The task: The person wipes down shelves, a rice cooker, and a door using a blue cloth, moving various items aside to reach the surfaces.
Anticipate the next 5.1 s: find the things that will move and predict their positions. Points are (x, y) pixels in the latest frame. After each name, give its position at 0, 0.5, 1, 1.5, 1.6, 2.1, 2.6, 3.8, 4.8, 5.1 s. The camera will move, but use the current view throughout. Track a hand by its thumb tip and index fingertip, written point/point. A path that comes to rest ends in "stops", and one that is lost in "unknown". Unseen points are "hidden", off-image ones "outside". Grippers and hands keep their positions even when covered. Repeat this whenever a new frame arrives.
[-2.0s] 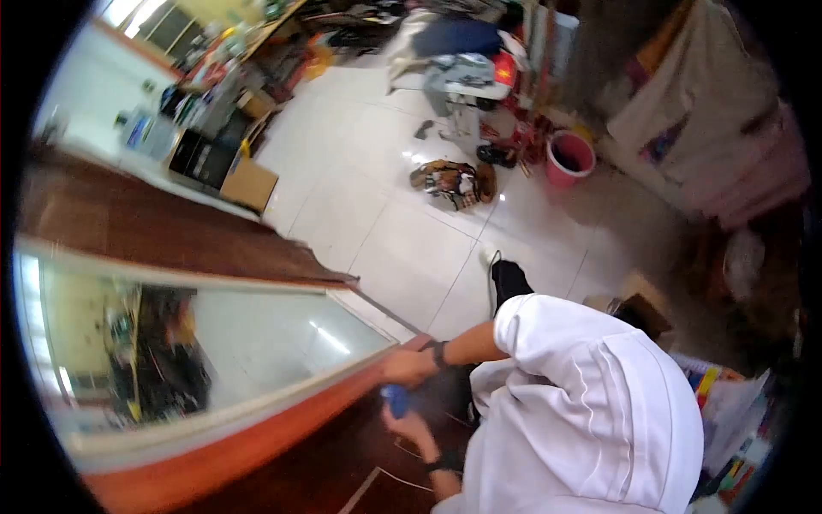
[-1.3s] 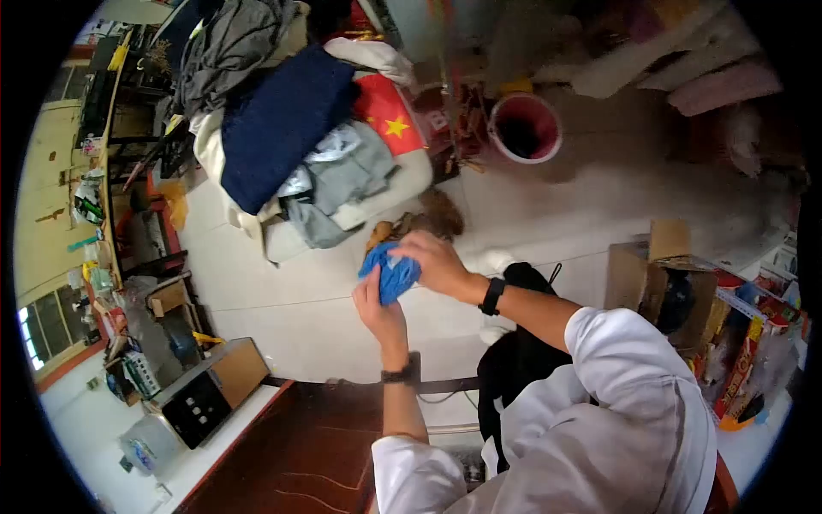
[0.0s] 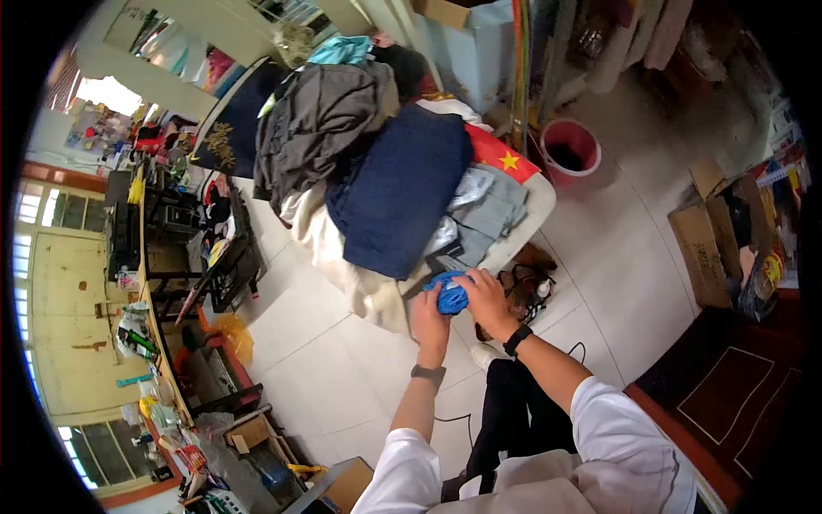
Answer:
blue cloth: (448, 293) (449, 289) (446, 336) (370, 290) (357, 303) (312, 278) (244, 275) (131, 99) (125, 100) (130, 103)
left hand: (446, 310)/(440, 284) (443, 300)/(440, 278) (426, 347)/(437, 323) (347, 288)/(367, 273) (338, 294)/(359, 285) (301, 266)/(316, 264) (236, 263)/(243, 266) (135, 100)/(127, 98) (132, 103)/(123, 89) (136, 106)/(125, 95)
right hand: (469, 296)/(458, 279) (466, 286)/(458, 275) (461, 340)/(454, 320) (377, 304)/(383, 285) (364, 316)/(372, 300) (314, 287)/(323, 278) (248, 284)/(253, 279) (134, 104)/(128, 92) (125, 102)/(120, 92) (132, 106)/(129, 96)

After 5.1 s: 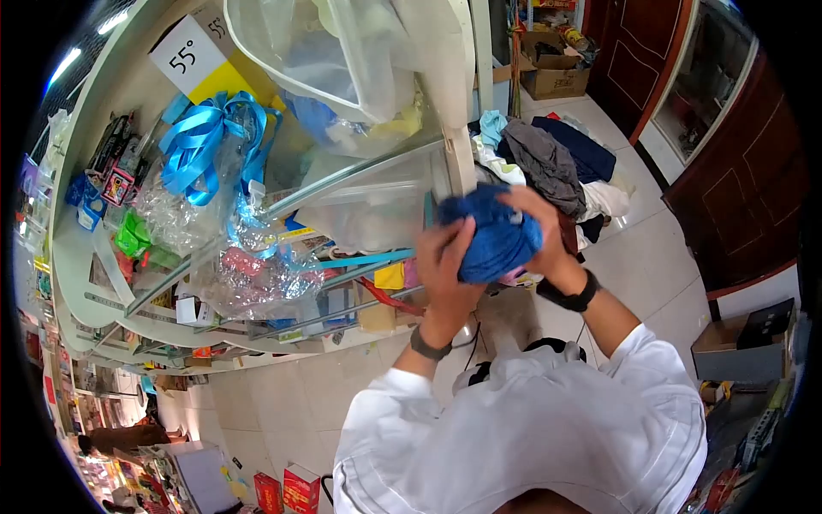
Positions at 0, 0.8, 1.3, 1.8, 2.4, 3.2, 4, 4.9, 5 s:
blue cloth: (491, 234) (497, 261) (499, 229) (481, 165) (491, 159) (492, 203) (508, 245) (346, 341) (316, 328)
left hand: (483, 251)/(473, 220) (490, 273)/(495, 252) (497, 244)/(503, 219) (505, 190)/(505, 168) (506, 168)/(507, 156) (502, 207)/(502, 200) (505, 240)/(507, 235) (334, 355)/(328, 336) (313, 343)/(303, 326)
right hand: (498, 236)/(499, 198) (498, 265)/(494, 234) (495, 232)/(485, 208) (482, 205)/(485, 183) (480, 195)/(482, 174) (484, 226)/(485, 206) (494, 263)/(489, 246) (359, 338)/(349, 322) (328, 328)/(313, 317)

